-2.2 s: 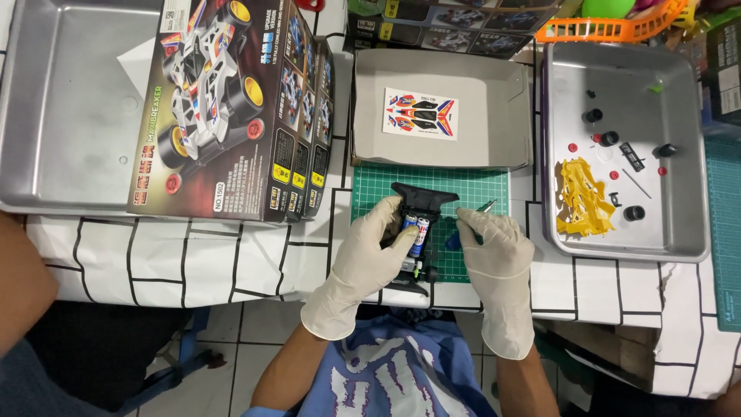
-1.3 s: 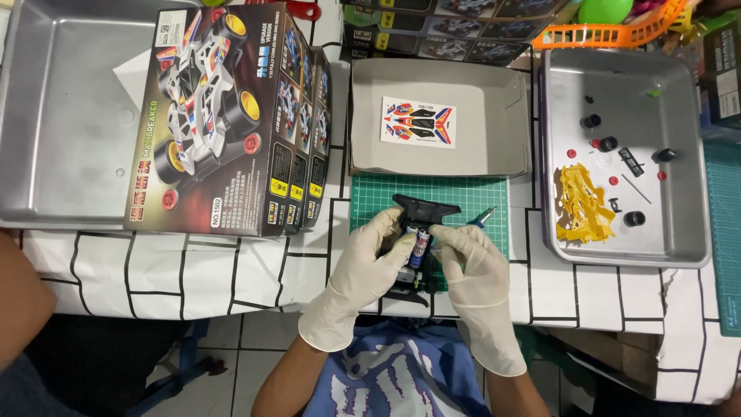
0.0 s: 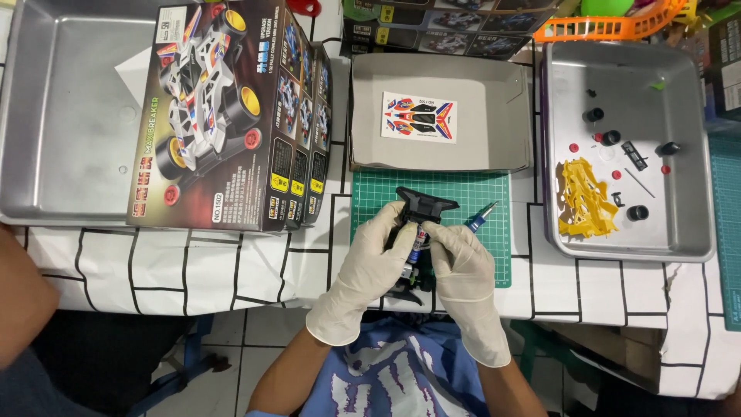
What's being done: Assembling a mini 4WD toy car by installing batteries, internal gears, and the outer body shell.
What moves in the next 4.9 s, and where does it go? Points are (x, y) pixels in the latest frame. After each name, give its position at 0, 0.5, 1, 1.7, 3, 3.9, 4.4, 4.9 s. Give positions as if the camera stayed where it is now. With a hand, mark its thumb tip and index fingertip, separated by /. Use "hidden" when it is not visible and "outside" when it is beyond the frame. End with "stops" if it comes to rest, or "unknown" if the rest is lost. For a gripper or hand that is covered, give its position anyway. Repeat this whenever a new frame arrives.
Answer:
left hand: (414, 228)/(416, 209) (412, 225)/(418, 216) (410, 223)/(416, 212) (419, 244)/(416, 216) (408, 228)/(418, 221) (404, 227)/(408, 223) (403, 229)/(409, 219) (399, 231)/(405, 218)
right hand: (433, 243)/(426, 225) (427, 245)/(420, 230) (429, 246)/(432, 228) (420, 226)/(426, 223) (422, 233)/(422, 228) stops

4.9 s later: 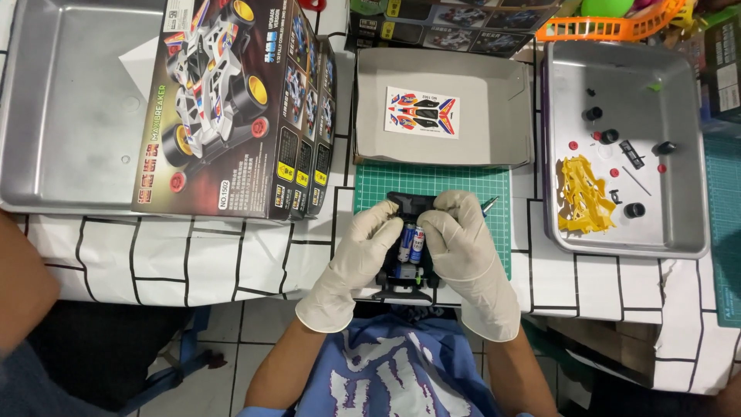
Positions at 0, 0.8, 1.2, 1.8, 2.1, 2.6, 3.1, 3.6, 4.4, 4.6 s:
pair of blue AA batteries: (411, 243) (413, 246) (412, 246) (412, 245) (412, 245) (412, 244) (412, 245) (411, 244) (422, 232) (424, 237)
left hand: (402, 224)/(408, 212) (401, 220)/(409, 215) (401, 220)/(409, 219) (400, 219)/(408, 212) (399, 219)/(408, 212) (401, 220)/(410, 218) (401, 219)/(411, 217) (400, 218)/(409, 219) (412, 206)/(410, 207) (418, 209)/(408, 218)
right hand: (423, 224)/(424, 219) (427, 222)/(427, 222) (427, 222)/(426, 222) (429, 224)/(426, 221) (427, 223)/(425, 222) (423, 223)/(425, 223) (423, 222)/(425, 224) (424, 225)/(425, 223) (427, 239)/(437, 219) (428, 238)/(444, 226)

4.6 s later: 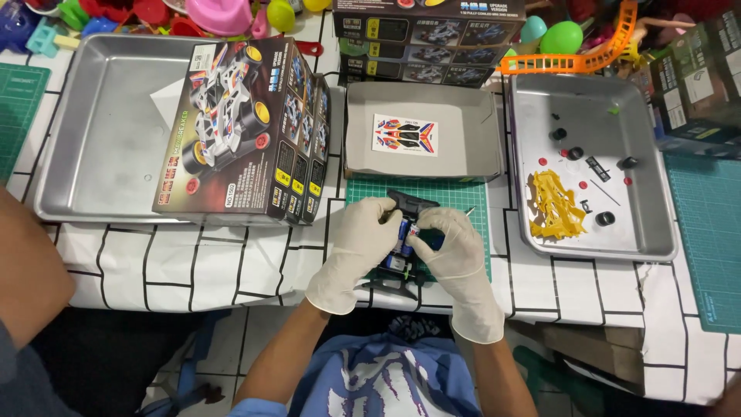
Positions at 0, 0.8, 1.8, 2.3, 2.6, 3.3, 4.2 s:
pair of blue AA batteries: (405, 236) (401, 235) (430, 215) (413, 230) (115, 246) (143, 176) (145, 197)
blue-handled screwdriver: (468, 213) (468, 213) (468, 213) (468, 213) (468, 213) (468, 213) (448, 228)
left hand: (399, 211)/(392, 221) (412, 280)/(393, 211) (437, 224)/(437, 214) (420, 242)/(422, 221) (138, 235)/(123, 227) (144, 186)/(130, 179) (387, 251)/(378, 241)
right hand: (410, 238)/(423, 226) (406, 235)/(409, 219) (455, 212)/(445, 191) (486, 210)/(468, 184) (455, 236)/(449, 220) (447, 238)/(434, 222) (447, 228)/(456, 214)

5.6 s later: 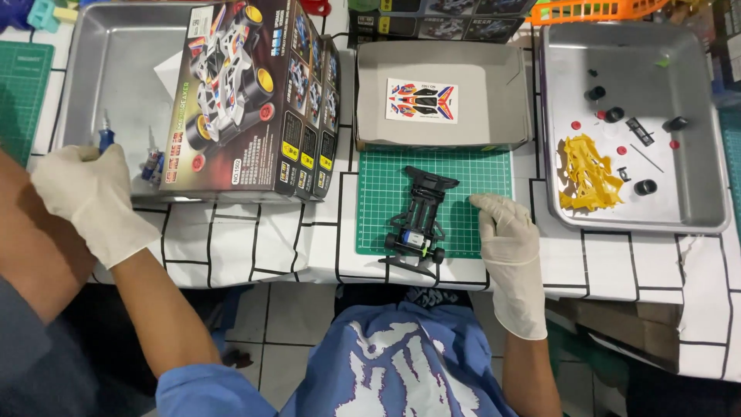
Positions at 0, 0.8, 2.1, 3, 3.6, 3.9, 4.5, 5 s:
blue-handled screwdriver: (105, 140) (133, 152) stops
flat black plastic clip: (639, 131) (639, 131) (639, 131) (639, 131) (651, 140) (649, 142) (644, 147) (638, 152)
small black plastic cover: (592, 73) (592, 73) (592, 73) (592, 73) (592, 73) (592, 73) (604, 62) (434, 191)
left hand: (107, 154)/(94, 154) (363, 294)/(357, 283) (419, 191)/(417, 185) (399, 200)/(395, 196) (395, 200)/(395, 195) (397, 200)/(397, 195) (396, 193)/(386, 169) (408, 192)/(389, 176)
right hand: (484, 212)/(473, 200) (441, 212)/(410, 190) (460, 199)/(451, 184) (671, 146)/(672, 159) (660, 145)/(675, 135) (639, 133)/(636, 123) (599, 68)/(602, 60) (442, 198)/(432, 189)

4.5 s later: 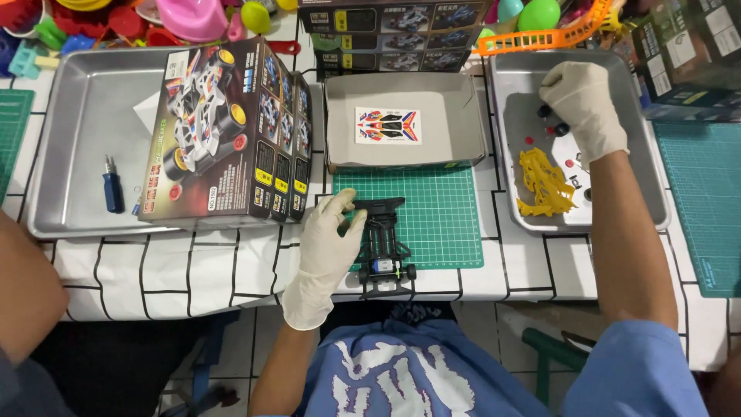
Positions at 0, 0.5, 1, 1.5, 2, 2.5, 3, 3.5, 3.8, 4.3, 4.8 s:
flat black plastic clip: (580, 157) (572, 162) (572, 162) (572, 162) (572, 162) (572, 162) (572, 162) (582, 160) (586, 159) (479, 199) (446, 200)
small black plastic cover: (544, 86) (399, 208) (385, 212) (377, 218) hidden hidden hidden hidden hidden hidden hidden
left hand: (365, 212)/(354, 191) (377, 211)/(358, 197) (374, 212)/(366, 197) (374, 225)/(370, 193) (372, 220)/(367, 193) (377, 225)/(373, 181) (384, 230)/(377, 184) (370, 215)/(362, 185) stops
right hand: (540, 91)/(543, 84) (407, 214)/(398, 207) (393, 221)/(391, 214) (388, 225)/(384, 218) (412, 214)/(424, 185) (395, 224)/(399, 187) (392, 229)/(397, 189) (570, 158)/(570, 149) (598, 165)/(601, 155) (485, 201)/(478, 191) (460, 193)/(466, 185)

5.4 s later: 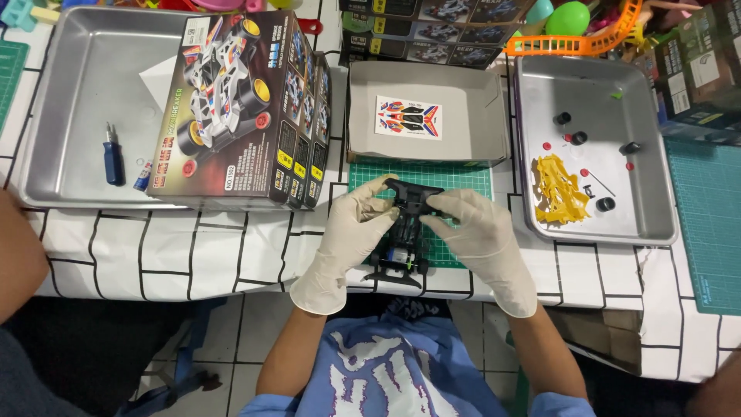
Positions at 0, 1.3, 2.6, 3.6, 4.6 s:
black toy car chassis: (405, 232) (406, 234) (425, 241) (394, 214) (402, 218)
left hand: (397, 215)/(395, 180) (398, 212)/(396, 204) (417, 236)/(421, 223) (379, 210)/(378, 171) (388, 211)/(390, 194)
right hand: (429, 216)/(437, 197) (428, 214)/(426, 217) (435, 236)/(435, 227) (560, 203)/(571, 189) (606, 207)/(612, 200)

